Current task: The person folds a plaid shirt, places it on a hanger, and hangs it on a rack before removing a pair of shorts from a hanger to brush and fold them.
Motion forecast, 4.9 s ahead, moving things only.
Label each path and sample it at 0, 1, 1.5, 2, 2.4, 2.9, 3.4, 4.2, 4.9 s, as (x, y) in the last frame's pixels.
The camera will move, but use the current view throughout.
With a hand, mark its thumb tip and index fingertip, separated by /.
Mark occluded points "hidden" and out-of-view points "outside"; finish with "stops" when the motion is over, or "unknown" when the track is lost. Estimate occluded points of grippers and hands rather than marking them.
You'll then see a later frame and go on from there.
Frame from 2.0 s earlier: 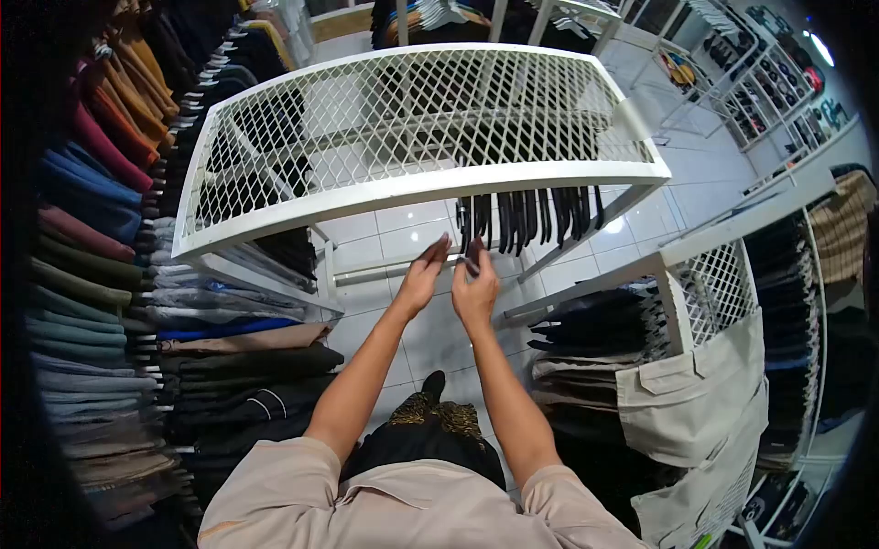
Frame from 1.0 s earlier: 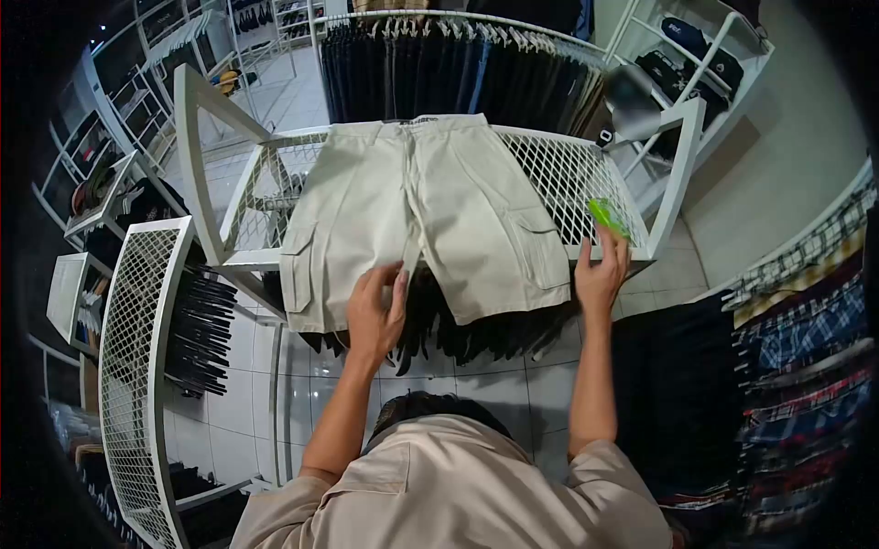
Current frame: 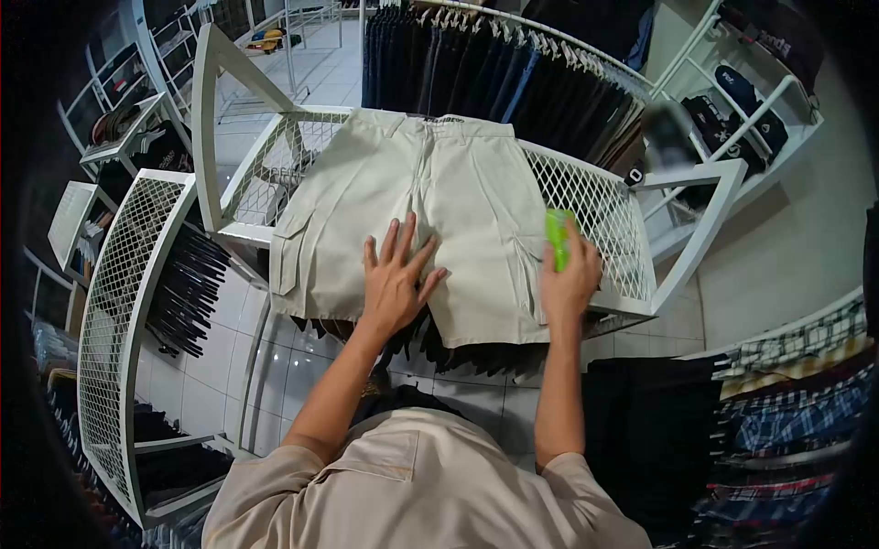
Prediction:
cream cargo shorts: (419, 220) (419, 220) (401, 222) (400, 217) (403, 217) (415, 220) (426, 224) (357, 207) (332, 219)
green clothes brush: (558, 236) (399, 164) (368, 123) (320, 242) (383, 226) (589, 240) (593, 249) stops
left hand: (441, 270)/(433, 237) (322, 251)/(306, 227) (280, 262)/(274, 272) (270, 258)/(273, 270) (272, 259)/(276, 271) (358, 277)/(342, 263) (515, 370)/(528, 327) (416, 287)/(417, 253) (268, 296)/(255, 289)
right hand: (549, 250)/(568, 222) (401, 178)/(399, 151) (370, 135)/(368, 109) (337, 266)/(313, 236) (394, 249)/(383, 209) (584, 251)/(597, 228) (557, 312)/(557, 309) (500, 125)/(490, 127) (386, 135)/(420, 118)

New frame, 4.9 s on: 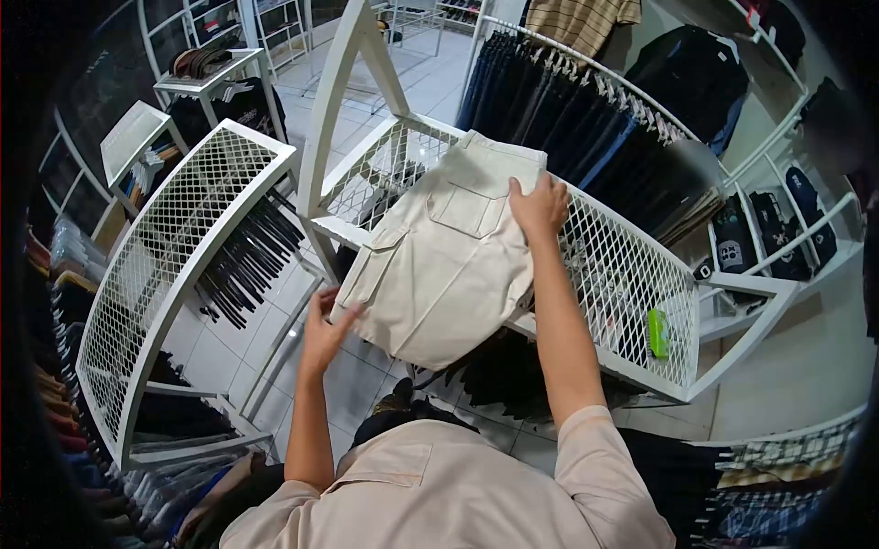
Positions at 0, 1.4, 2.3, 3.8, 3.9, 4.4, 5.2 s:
cream cargo shorts: (446, 250) (545, 272) (542, 268) (540, 265) (543, 269) (542, 272) (577, 188)
green clothes brush: (658, 334) (658, 334) (580, 293) (607, 284) (650, 303) (657, 319) (657, 319)
left hand: (358, 305)/(340, 291) (469, 304)/(455, 270) (470, 311)/(467, 270) (469, 311)/(465, 266) (465, 310)/(463, 269) (430, 307)/(468, 290) (557, 135)/(524, 129)
right hand: (513, 181)/(546, 174) (625, 277)/(640, 277) (560, 311)/(584, 282) (595, 303)/(611, 286) (641, 314)/(661, 298) (565, 374)/(570, 337) (637, 186)/(639, 202)

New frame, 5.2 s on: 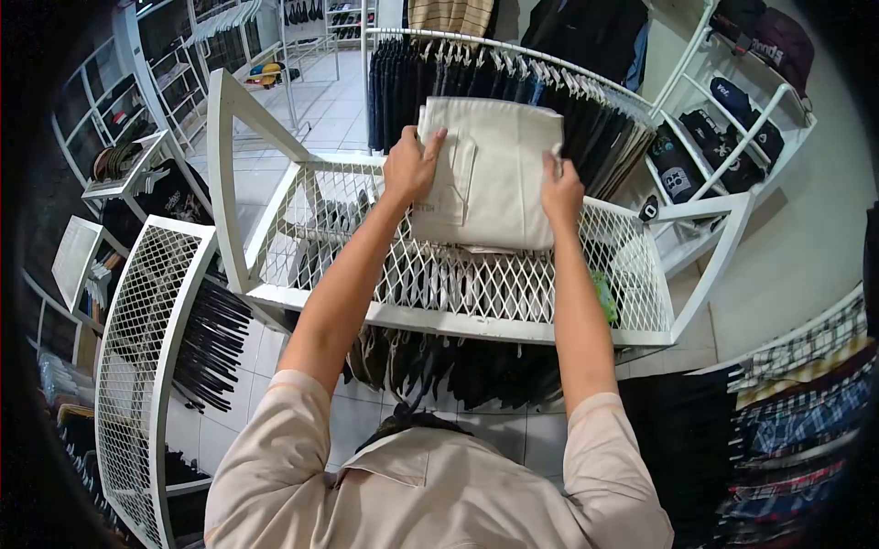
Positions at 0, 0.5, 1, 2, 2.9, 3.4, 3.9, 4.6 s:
cream cargo shorts: (486, 176) (478, 202) (505, 181) (488, 285) (497, 286) (496, 285) (566, 187) (486, 274)
green clothes brush: (603, 296) (603, 296) (603, 296) (523, 300) (588, 282) (598, 292) stops
left hand: (445, 133)/(414, 137) (452, 203)/(414, 207) (451, 164)/(439, 176) (440, 305)/(421, 268) (419, 329)/(428, 288) (411, 328)/(443, 296) (434, 157)/(455, 114) (433, 220)/(406, 201)
right hand: (545, 154)/(555, 168) (509, 205)/(519, 203) (558, 183)/(563, 187) (521, 316)/(532, 284) (585, 292)/(598, 272) (566, 349)/(555, 315) (672, 206)/(710, 173) (549, 220)/(561, 216)

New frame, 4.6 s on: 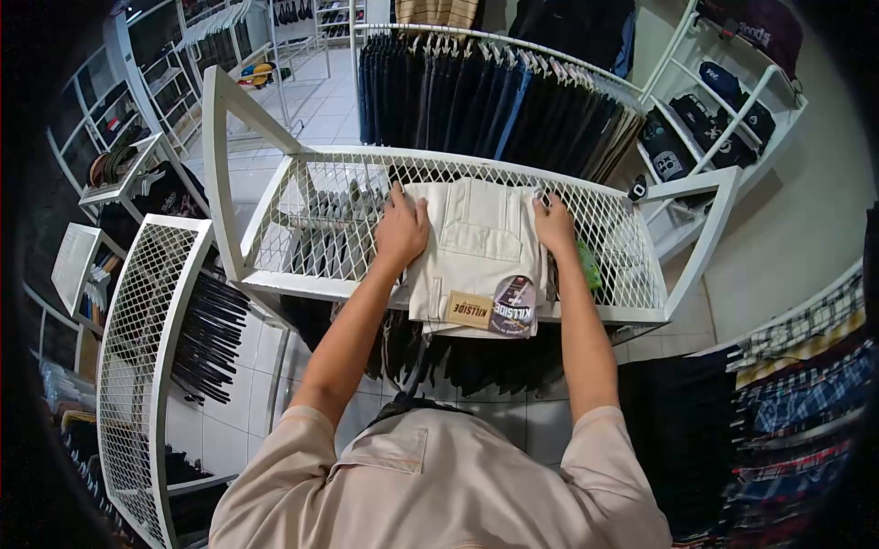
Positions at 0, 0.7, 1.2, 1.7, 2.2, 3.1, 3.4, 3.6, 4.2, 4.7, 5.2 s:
cream cargo shorts: (475, 254) (472, 258) (472, 258) (472, 258) (475, 252) (254, 362) (157, 448) (125, 483) (133, 504) stops
green clothes brush: (588, 265) (462, 216) (547, 206) (571, 246) (575, 264) stops
left hand: (420, 201)/(394, 185) (440, 261)/(431, 224) (439, 263)/(429, 225) (421, 267)/(404, 247) (450, 275)/(433, 278) (228, 415)/(219, 397) (146, 491)/(143, 480) (125, 520)/(123, 514) unknown
right hand: (536, 199)/(548, 195) (461, 234)/(468, 200) (543, 218)/(556, 200) (557, 249)/(571, 245) (527, 248)/(536, 234) (283, 366)/(281, 353) (156, 447)/(158, 431) (123, 483)/(120, 464) (132, 498)/(117, 470) (146, 496)/(131, 477) (270, 424)/(262, 406)

